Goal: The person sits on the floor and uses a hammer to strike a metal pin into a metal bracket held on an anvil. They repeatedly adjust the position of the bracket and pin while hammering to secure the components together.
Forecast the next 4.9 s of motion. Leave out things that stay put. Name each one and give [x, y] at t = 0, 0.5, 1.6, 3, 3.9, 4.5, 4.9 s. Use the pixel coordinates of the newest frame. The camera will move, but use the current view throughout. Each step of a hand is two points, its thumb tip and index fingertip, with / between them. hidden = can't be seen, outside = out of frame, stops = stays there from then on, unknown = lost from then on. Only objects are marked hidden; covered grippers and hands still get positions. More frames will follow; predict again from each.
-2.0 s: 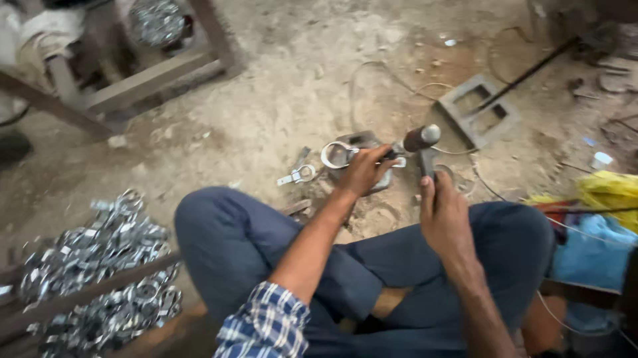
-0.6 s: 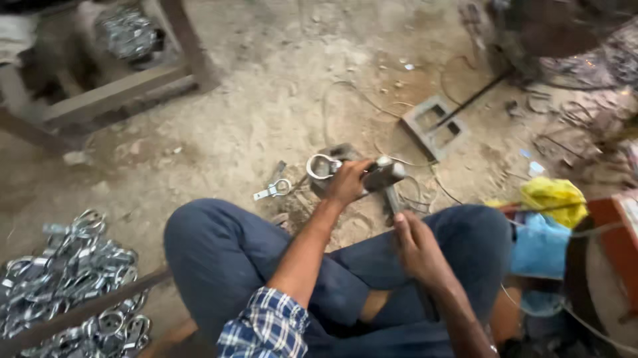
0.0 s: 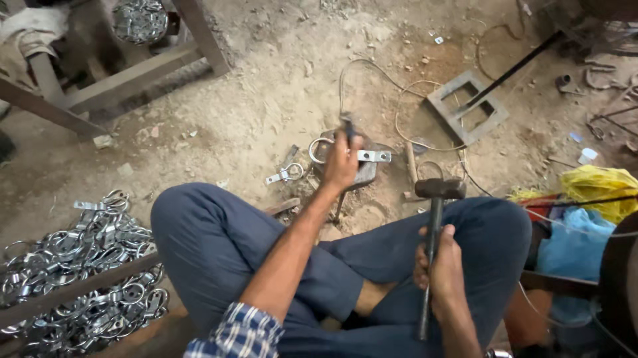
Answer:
metal-handled hammer: [436, 217] [448, 212] [441, 214] [434, 213] [407, 202] stops
steel punch pin: [349, 130] [309, 117] [361, 103] [309, 148] [330, 144] [322, 140] [327, 140]
shiny metal bracket with ring: [347, 153] [350, 149] [374, 149] [360, 152] [368, 148] [369, 146] [375, 146]
left hand: [355, 139]/[349, 136] [320, 134]/[312, 130] [361, 120]/[353, 113] [322, 152]/[320, 146] [338, 150]/[328, 139] [339, 146]/[337, 142] [340, 144]/[336, 141]
right hand: [450, 227]/[419, 235] [463, 226]/[430, 233] [455, 227]/[424, 237] [453, 222]/[422, 235] [414, 221]/[400, 230] stops

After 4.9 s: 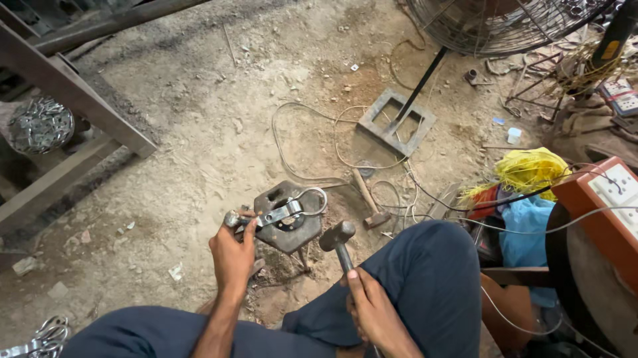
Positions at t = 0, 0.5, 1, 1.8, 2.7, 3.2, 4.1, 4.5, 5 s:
metal-handled hammer: [344, 259] [343, 257] [341, 257] [339, 258] [334, 259] [332, 259] [332, 180] [331, 241] [343, 249]
steel punch pin: [238, 220] [233, 215] [219, 212] [225, 203] [224, 220] [231, 217] [250, 218] [252, 216] [227, 220]
shiny metal bracket with ring: [293, 208] [290, 208] [286, 209] [268, 218] [283, 209] [282, 208] [282, 215] [282, 208] [281, 208]
left hand: [254, 219]/[250, 216] [251, 216]/[247, 214] [233, 210]/[231, 217] [237, 205]/[236, 205] [238, 218]/[237, 214] [245, 218]/[241, 213] [258, 222]/[248, 213] [255, 223]/[248, 215] [241, 218]/[239, 212]
right hand: [353, 273]/[343, 287] [350, 271]/[342, 287] [339, 274]/[348, 287] [341, 276]/[345, 284] [335, 277]/[339, 288] [333, 276]/[335, 287] [313, 221]/[315, 220] [343, 257]/[340, 279] [355, 258]/[345, 275]

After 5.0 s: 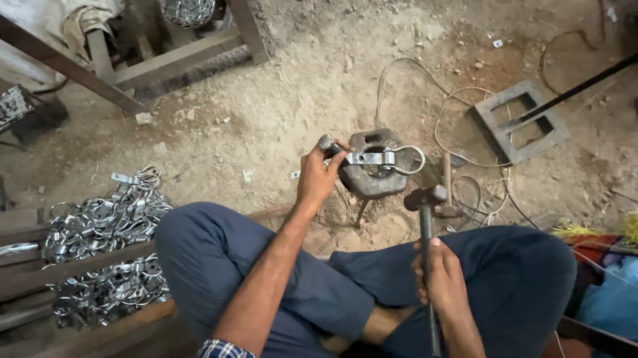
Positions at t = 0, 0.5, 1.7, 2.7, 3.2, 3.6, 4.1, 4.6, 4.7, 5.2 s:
metal-handled hammer: [427, 225] [430, 222] [381, 172] [426, 231] [425, 229] [422, 228] [430, 183] [444, 192] [443, 212] [451, 226]
steel punch pin: [330, 147] [334, 145] [354, 156] [332, 144] [344, 139] [348, 143] [350, 151] [367, 157] [349, 150] [327, 136]
left hand: [343, 151]/[343, 145] [347, 150]/[347, 144] [355, 163]/[353, 146] [344, 149]/[344, 143] [352, 146]/[348, 135] [353, 157]/[348, 141] [355, 163]/[348, 148] [359, 171]/[356, 155] [353, 163]/[347, 149] [341, 149]/[337, 140]
right hand: [437, 238]/[416, 249] [440, 237]/[419, 248] [389, 195]/[402, 176] [434, 249]/[414, 258] [433, 248]/[414, 258] [431, 247]/[412, 256] [431, 219]/[426, 224] [443, 228]/[442, 226] [467, 236]/[454, 241] [462, 249]/[441, 261]

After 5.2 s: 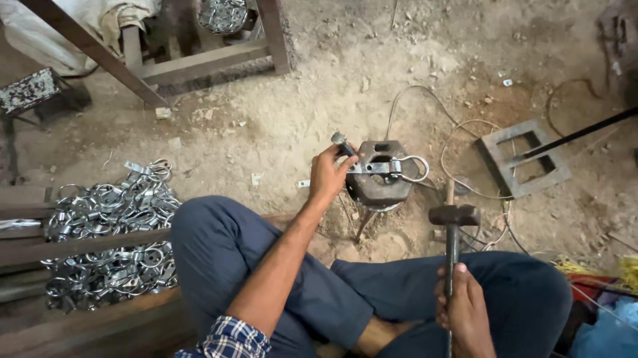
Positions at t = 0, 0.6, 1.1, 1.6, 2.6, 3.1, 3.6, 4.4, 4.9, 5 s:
metal-handled hammer: [453, 243] [447, 239] [437, 234] [505, 161] [436, 153] [434, 165] [422, 187] [429, 203] [428, 209] [433, 211]
steel punch pin: [344, 145] [350, 148] [363, 149] [367, 154] [369, 162] [368, 162] [377, 157] [384, 169] [379, 175] [377, 180]
shiny metal bracket with ring: [392, 167] [391, 165] [390, 165] [389, 169] [387, 173] [384, 177] [384, 180] [388, 190] [384, 196] [383, 200]
left hand: [356, 158]/[353, 150] [360, 162]/[359, 153] [363, 164]/[356, 148] [367, 169]/[364, 154] [364, 168]/[361, 159] [364, 166]/[358, 158] [363, 162]/[365, 171] [368, 171]/[369, 184] [363, 183]/[357, 176] [361, 187]/[355, 172]
right hand: [461, 265]/[439, 275] [456, 262]/[435, 272] [442, 259]/[425, 271] [451, 187]/[445, 185] [408, 169]/[423, 170] [406, 176]/[421, 179] [408, 177]/[415, 193] [410, 185]/[415, 202] [406, 195]/[414, 212] [409, 196]/[419, 211]

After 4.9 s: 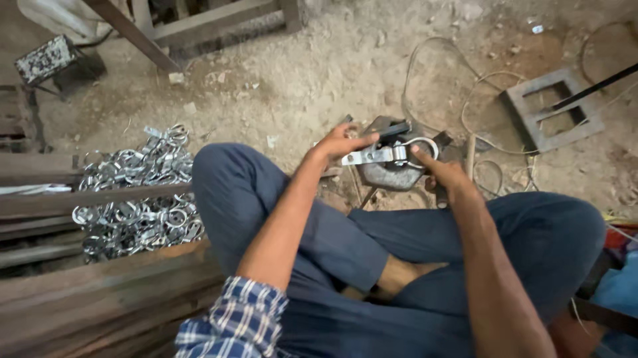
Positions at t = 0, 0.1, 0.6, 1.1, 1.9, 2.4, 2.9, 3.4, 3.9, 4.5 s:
metal-handled hammer: [442, 164] [446, 165] [460, 149] [470, 155] [480, 153] [478, 151] [480, 151] [482, 155] [487, 145] [574, 208]
steel punch pin: [390, 132] [388, 137] [359, 114] [339, 122] [341, 149] [349, 147] [354, 151] [351, 148] [365, 149] [368, 153]
shiny metal bracket with ring: [396, 153] [395, 157] [404, 158] [394, 156] [398, 146] [402, 147] [404, 147] [407, 149] [409, 147] [390, 157]
left hand: [374, 140]/[368, 136] [371, 144]/[365, 130] [352, 131]/[348, 133] [361, 134]/[358, 126] [353, 149]/[352, 142] [360, 149]/[359, 142] [367, 154]/[363, 145] [365, 153]/[362, 144] [375, 152]/[370, 138] [364, 162]/[363, 147]
right hand: [418, 151]/[427, 169] [422, 152]/[432, 167] [436, 156]/[446, 161] [446, 153]/[457, 155] [461, 158]/[458, 167] [465, 157]/[459, 171] [479, 160]/[462, 162] [483, 164]/[463, 164] [488, 165]/[464, 172] [478, 217]/[469, 214]

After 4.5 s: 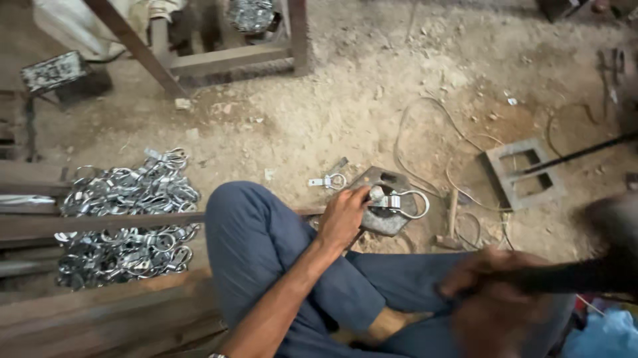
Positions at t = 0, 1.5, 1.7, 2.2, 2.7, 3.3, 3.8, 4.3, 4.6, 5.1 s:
metal-handled hammer: [568, 276] [444, 200] [436, 207] [416, 202] [414, 194] [410, 190] [433, 195] [439, 196] [437, 200] [454, 196]
steel punch pin: [372, 196] [336, 173] [342, 168] [340, 165] [333, 168] [325, 162] [318, 165] [333, 187] [337, 190] [348, 192]
shiny metal bracket with ring: [393, 202] [375, 206] [376, 203] [378, 201] [379, 208] [373, 193] [378, 197] [383, 199] stops
left hand: [367, 204]/[367, 190] [354, 184]/[351, 185] [357, 183]/[354, 182] [359, 183]/[357, 179] [356, 189]/[351, 178] [351, 174]/[346, 176] [329, 178]/[327, 177] [347, 193]/[346, 188] [351, 197]/[349, 191] [356, 198]/[352, 187]
right hand: [481, 274]/[472, 270] [407, 207]/[424, 221] [406, 206]/[418, 216] [405, 198]/[407, 207] [403, 197]/[406, 204] [393, 183]/[398, 194] [412, 192]/[418, 197] [415, 194]/[424, 201] [415, 196]/[423, 201] [448, 199]/[434, 210]

